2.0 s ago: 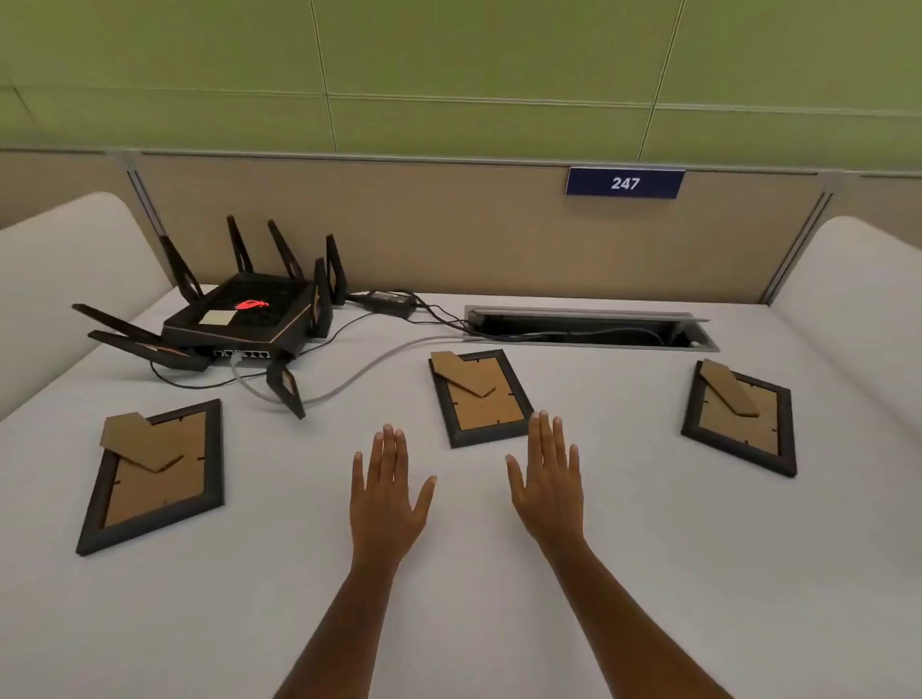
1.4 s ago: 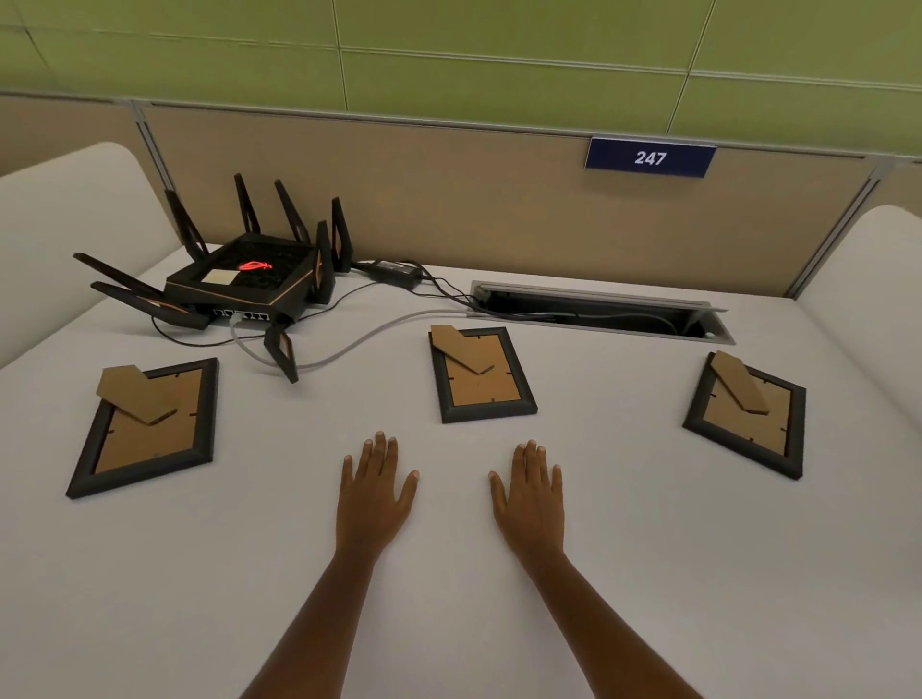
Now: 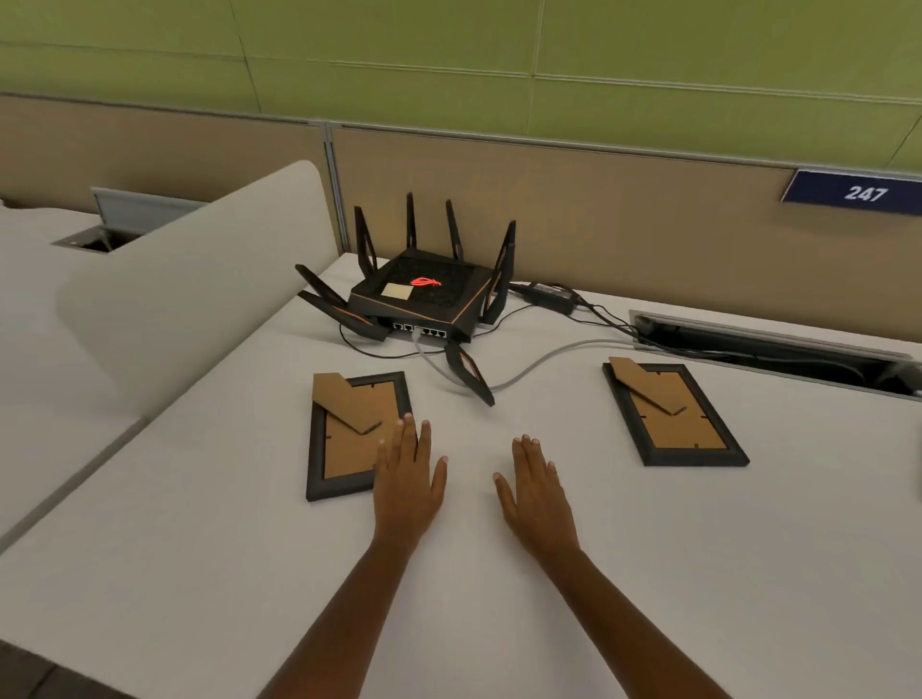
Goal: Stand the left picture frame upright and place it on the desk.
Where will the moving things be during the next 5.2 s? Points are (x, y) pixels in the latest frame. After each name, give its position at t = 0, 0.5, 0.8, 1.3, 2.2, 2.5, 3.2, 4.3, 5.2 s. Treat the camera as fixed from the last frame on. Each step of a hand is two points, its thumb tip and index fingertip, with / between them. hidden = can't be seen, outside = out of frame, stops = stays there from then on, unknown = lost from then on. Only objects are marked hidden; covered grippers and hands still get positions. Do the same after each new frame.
picture frame with Happy Birthday print: (360, 432) (360, 432) (360, 432) (368, 416) (408, 369) (456, 360) (548, 399) (599, 433) (581, 434)
left hand: (442, 461)/(424, 423) (341, 458)/(317, 438) (338, 460)/(319, 439) (329, 437)/(312, 409) (351, 339)/(367, 352) (353, 318)/(402, 349) (495, 369)/(501, 375) (541, 402)/(550, 410) (526, 415)/(526, 407)
right hand: (496, 471)/(518, 433) (406, 464)/(432, 435) (387, 479)/(424, 436) (391, 460)/(420, 434) (456, 386)/(452, 377) (495, 369)/(503, 362) (583, 390)/(587, 382) (624, 440)/(615, 432) (592, 449)/(596, 434)

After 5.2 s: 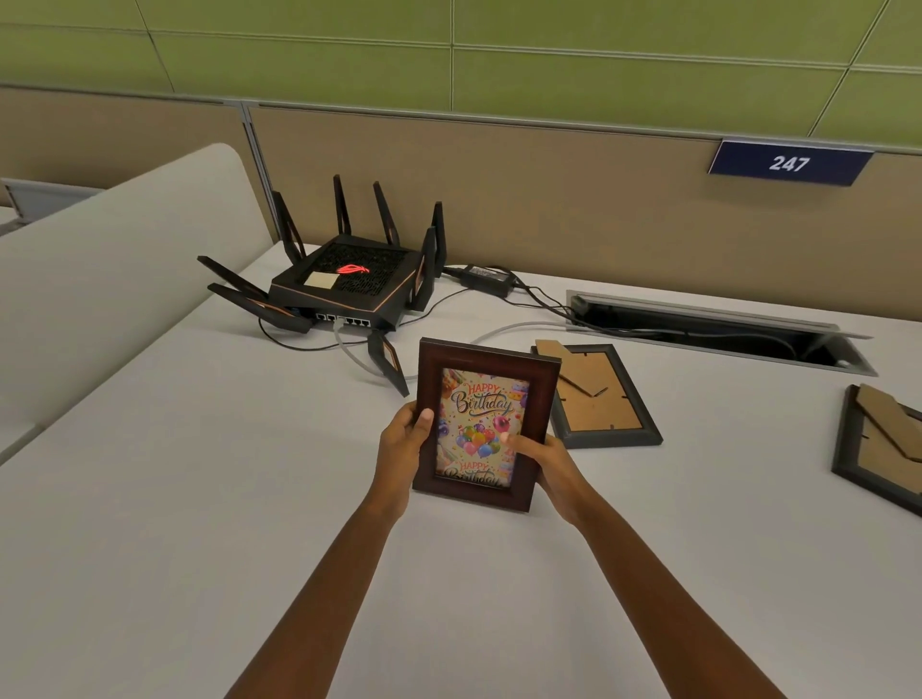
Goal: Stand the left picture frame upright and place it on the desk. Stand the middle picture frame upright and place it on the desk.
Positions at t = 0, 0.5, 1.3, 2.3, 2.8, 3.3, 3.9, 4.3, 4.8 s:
picture frame with pastel flower print: (596, 393) (596, 393) (596, 393) (601, 393) (638, 389) (728, 413) (739, 420) (716, 427) (692, 427)
left hand: (427, 407)/(434, 398) (427, 411)/(435, 408) (610, 476)/(603, 424) (580, 414)/(560, 423) (616, 403)/(604, 398) (675, 394)/(693, 404) (668, 426)/(665, 433) (640, 427)/(651, 433) (613, 430)/(633, 438)
right hand: (497, 438)/(500, 423) (495, 440)/(500, 424) (628, 443)/(626, 423) (667, 432)/(661, 426) (717, 422)/(705, 398) (760, 432)/(755, 421) (801, 417)/(795, 405) (781, 417)/(774, 402) (740, 438)/(714, 445)

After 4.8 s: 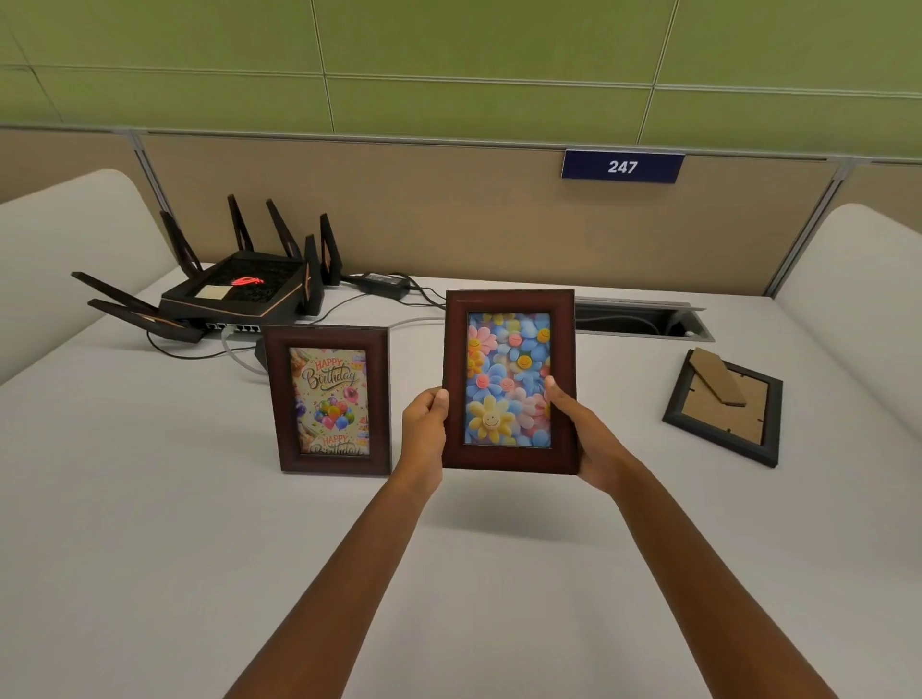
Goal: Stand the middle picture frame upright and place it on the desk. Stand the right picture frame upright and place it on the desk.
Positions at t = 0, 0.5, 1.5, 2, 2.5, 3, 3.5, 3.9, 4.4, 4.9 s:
picture frame with pastel flower print: (509, 380) (491, 394) (496, 405) stops
picture frame with donut print: (726, 405) (726, 405) (726, 405) (726, 405) (726, 405) (726, 405) (726, 405) (726, 405) (734, 406) (761, 397)
left hand: (441, 390)/(461, 396) (430, 409)/(444, 405) (434, 420)/(438, 412) (444, 445)/(434, 431) (505, 468)/(481, 428) (623, 450)/(614, 403) (672, 432)/(647, 398) (690, 422)/(661, 398) (690, 415)/(674, 401) (716, 392)/(711, 397)
right hand: (541, 385)/(522, 393) (512, 411)/(505, 402) (510, 418)/(507, 404) (512, 434)/(509, 418) (543, 450)/(544, 430) (654, 442)/(666, 425) (737, 445)/(757, 433) (754, 440)/(781, 432) (787, 437)/(794, 431) (847, 417)/(837, 404)

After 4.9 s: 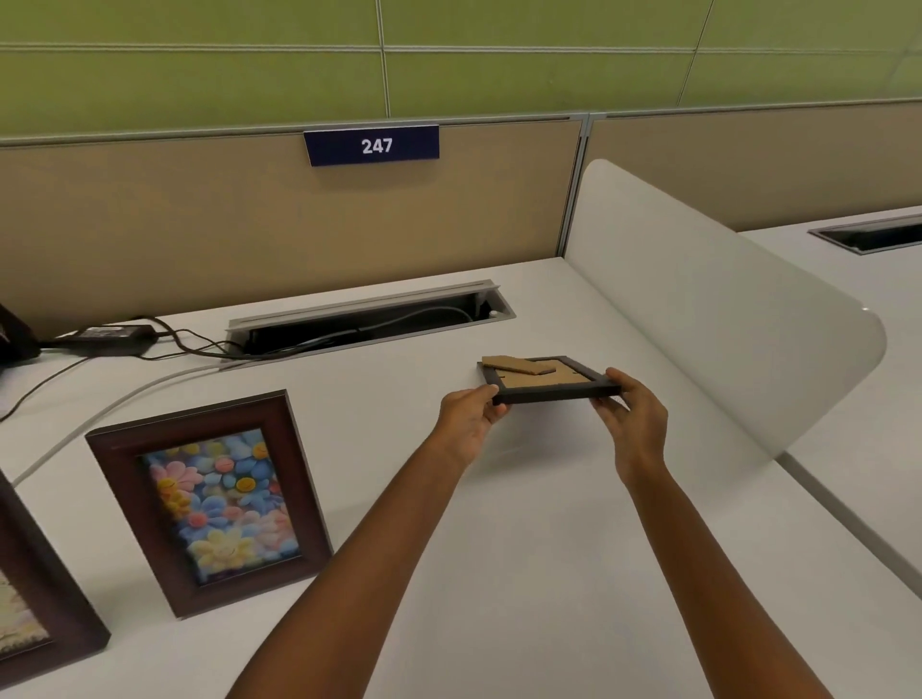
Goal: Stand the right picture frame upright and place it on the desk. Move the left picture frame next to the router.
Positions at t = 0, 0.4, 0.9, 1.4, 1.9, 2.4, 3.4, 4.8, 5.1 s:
picture frame with donut print: (547, 379) (557, 395) (511, 412) (474, 441) (453, 455) (456, 443) stops
left hand: (499, 392)/(500, 394) (488, 396)/(486, 401) (407, 373)/(442, 402) (378, 433)/(408, 452) (364, 426)/(408, 439) (371, 415)/(416, 420) (380, 433)/(401, 431) (98, 629)/(78, 557) outside
right hand: (615, 385)/(606, 372) (585, 407)/(587, 377) (557, 424)/(554, 410) (516, 439)/(509, 425) (499, 449)/(488, 437) (499, 427)/(484, 426) (495, 427)/(490, 416) (189, 595)/(204, 521) (24, 655)/(31, 572)

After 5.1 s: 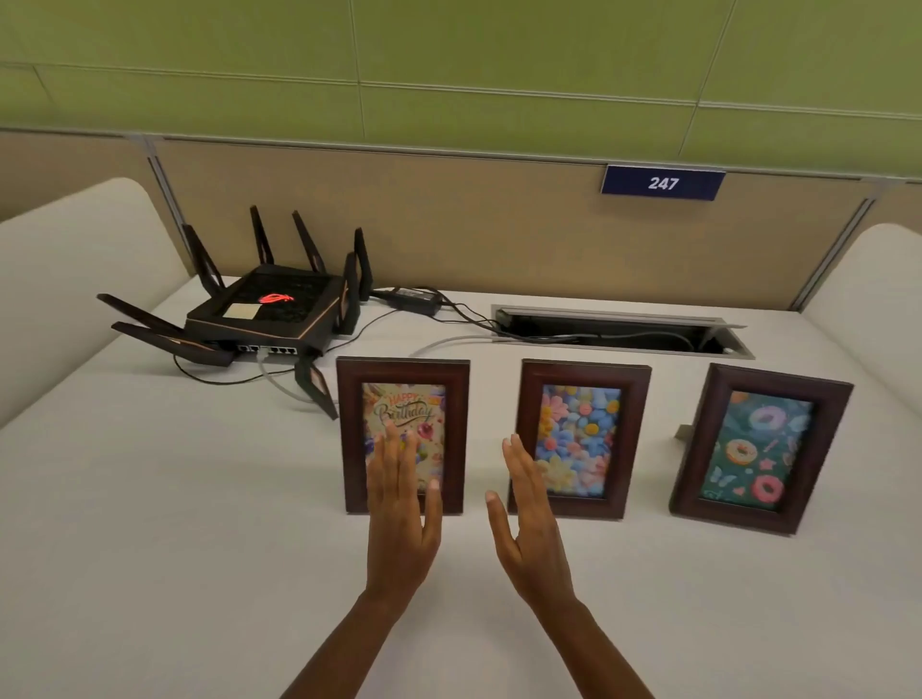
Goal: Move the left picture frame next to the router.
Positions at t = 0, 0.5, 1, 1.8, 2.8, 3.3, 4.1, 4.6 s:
picture frame with Happy Birthday print: (403, 435) (403, 435) (409, 438) (254, 380) (109, 359) (120, 367) stops
left hand: (437, 472)/(407, 429) (354, 477)/(326, 444) (348, 484)/(353, 469) (202, 436)/(215, 425) (38, 364)/(91, 354) (50, 361)/(108, 357) (79, 429)/(70, 423) (170, 468)/(157, 451)
right hand: (484, 492)/(504, 440) (459, 497)/(493, 458) (456, 495)/(462, 474) (321, 423)/(325, 406) (189, 393)/(190, 381) (190, 398)/(192, 385) (202, 422)/(215, 399) (252, 466)/(257, 448)

